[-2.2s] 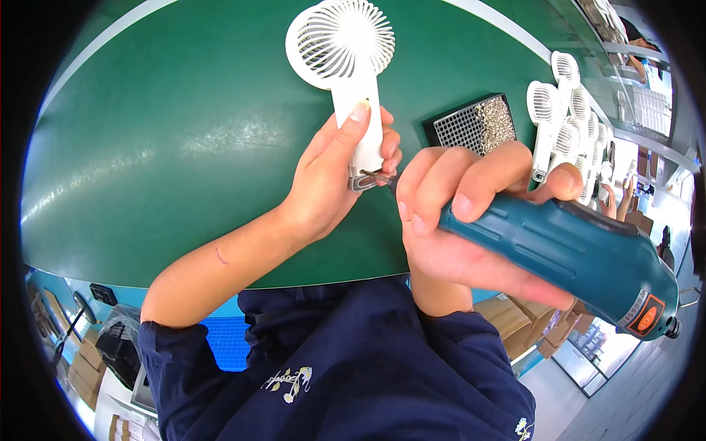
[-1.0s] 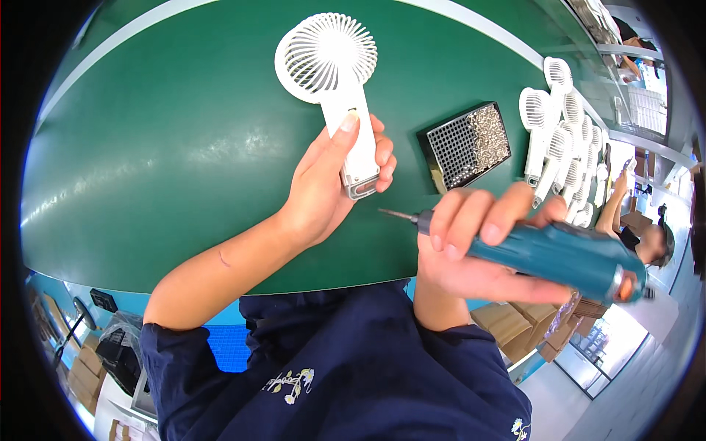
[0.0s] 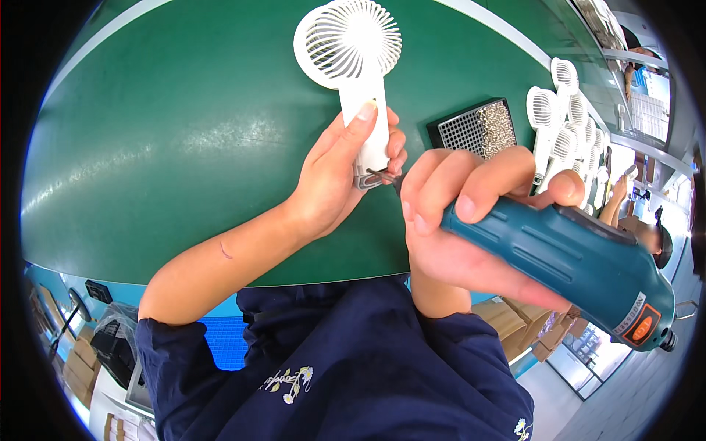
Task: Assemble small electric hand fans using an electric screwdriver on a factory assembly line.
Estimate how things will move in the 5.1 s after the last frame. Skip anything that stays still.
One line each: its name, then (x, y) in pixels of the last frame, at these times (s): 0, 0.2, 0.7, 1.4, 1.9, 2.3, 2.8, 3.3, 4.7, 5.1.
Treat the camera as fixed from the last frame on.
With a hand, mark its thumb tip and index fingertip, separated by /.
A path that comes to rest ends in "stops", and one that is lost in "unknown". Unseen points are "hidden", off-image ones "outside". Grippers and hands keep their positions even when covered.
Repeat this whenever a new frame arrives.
white handheld fan: (360, 83) (359, 83) (359, 85) (344, 86) (351, 83) (351, 84) (351, 88) (341, 83) (286, 95) (281, 95)
teal electric screwdriver: (541, 249) (541, 245) (537, 249) (568, 168) (564, 203) (557, 264) (553, 294) (449, 193) (428, 218) (409, 217)
left hand: (363, 97)/(395, 121) (364, 98)/(394, 121) (359, 98)/(393, 122) (339, 102)/(375, 114) (348, 100)/(383, 113) (351, 100)/(385, 121) (355, 104)/(389, 124) (350, 107)/(399, 111) (289, 68)/(338, 100) (277, 76)/(324, 101)
right hand: (567, 316)/(581, 190) (573, 313)/(589, 182) (565, 312)/(575, 190) (577, 238)/(539, 97) (591, 286)/(542, 143) (589, 333)/(558, 217) (587, 374)/(594, 265) (400, 192)/(390, 184) (366, 214)/(371, 203) (346, 218)/(356, 215)

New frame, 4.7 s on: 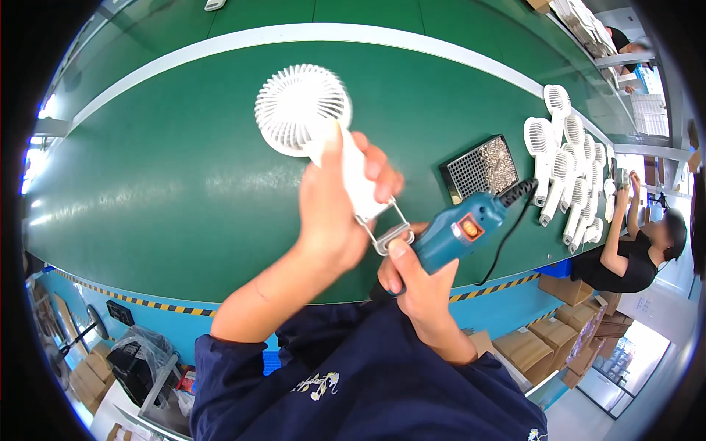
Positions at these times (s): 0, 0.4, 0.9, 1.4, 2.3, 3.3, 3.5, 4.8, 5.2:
white handheld fan: (329, 146) (324, 145) (339, 145) (613, 195) hidden hidden hidden hidden hidden
teal electric screwdriver: (443, 240) (428, 241) (403, 218) (582, 252) (616, 208) (582, 218) (576, 214) (578, 239) (556, 217)
white handheld fan: (216, 3) (216, 3) (216, 3) (216, 3) outside (494, 125) (488, 127) (483, 117) (468, 124)
left hand: (332, 125)/(369, 150) (321, 130)/(358, 151) (329, 138)/(363, 160) (367, 115)/(368, 105) outside (388, 141)/(417, 145) (386, 138)/(416, 143) (392, 129)/(426, 141) (394, 130)/(428, 142)
right hand: (394, 239)/(397, 232) (378, 243)/(386, 242) (367, 226)/(369, 224) (597, 231)/(592, 236) (629, 192)/(621, 191) (602, 266)/(589, 180) (596, 259)/(579, 173) (620, 279)/(610, 201) (605, 260)/(584, 171)

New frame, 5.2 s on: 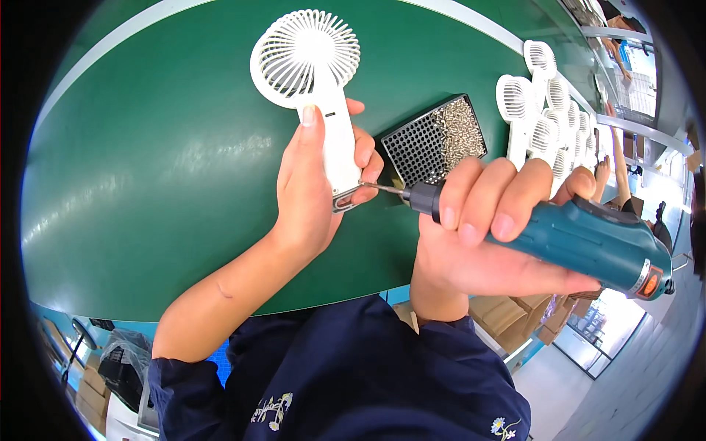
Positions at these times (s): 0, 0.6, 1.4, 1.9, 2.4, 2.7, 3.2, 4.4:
teal electric screwdriver: (541, 234) (542, 240) (557, 232) (557, 214) (555, 205) (560, 223) (567, 258) (556, 265)
white handheld fan: (322, 103) (325, 103) (351, 104) (363, 107) (357, 110) (362, 112) (336, 109) (320, 109)
left hand: (302, 100)/(359, 109) (308, 99)/(362, 109) (313, 100)/(360, 108) (312, 103)/(361, 107) (310, 101)/(359, 108) (313, 100)/(361, 107) (316, 97)/(365, 108) (310, 106)/(362, 109)
right hand: (599, 299)/(596, 177) (597, 312)/(596, 179) (585, 280)/(586, 183) (575, 271)/(577, 168) (582, 255)/(574, 164) (569, 282)/(568, 173) (610, 317)/(628, 213) (584, 302)/(556, 206)

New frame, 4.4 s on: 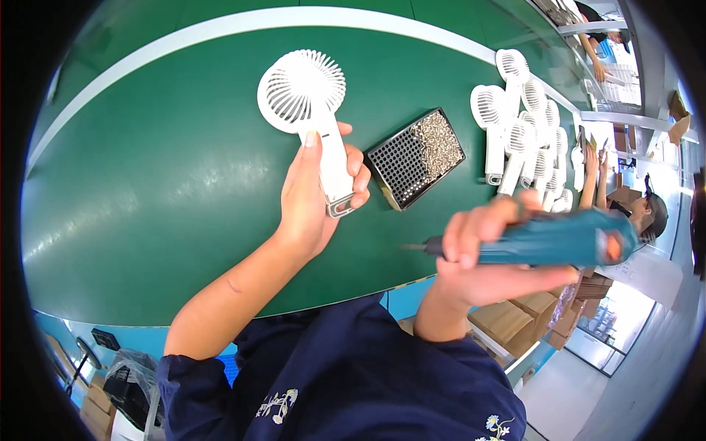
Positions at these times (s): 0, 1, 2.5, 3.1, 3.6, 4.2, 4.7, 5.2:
teal electric screwdriver: (529, 243) (381, 197) (352, 210) (397, 212) (392, 218) (395, 224) (525, 278) (486, 296)
white handheld fan: (317, 127) (258, 130) (257, 133) (314, 134) (292, 142) (293, 149) (289, 156) (280, 160)
left hand: (308, 127)/(352, 129) (275, 109)/(292, 132) (246, 115)/(282, 131) (315, 141)/(348, 158) (289, 151)/(339, 156) (294, 158)/(334, 163) (267, 162)/(320, 162) (254, 169)/(314, 163)
right hand: (564, 274)/(521, 190) (325, 217)/(324, 220) (308, 236)/(301, 233) (336, 230)/(343, 215) (332, 236)/(339, 221) (329, 236)/(332, 230) (587, 331)/(584, 222) (552, 347)/(543, 264)

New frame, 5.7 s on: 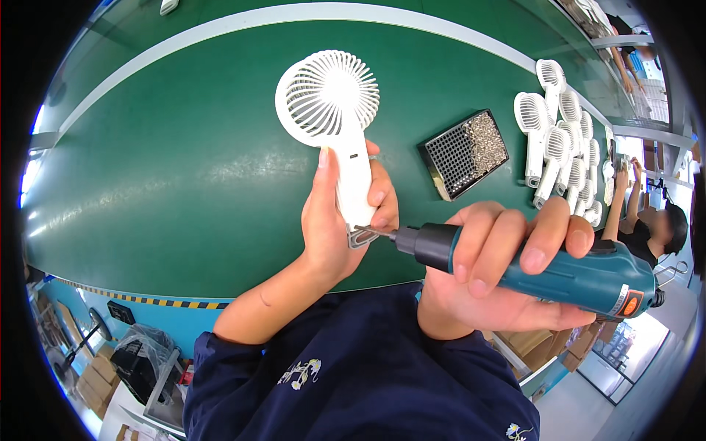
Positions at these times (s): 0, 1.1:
right hand: (589, 320)/(582, 235) (599, 309)/(571, 233)

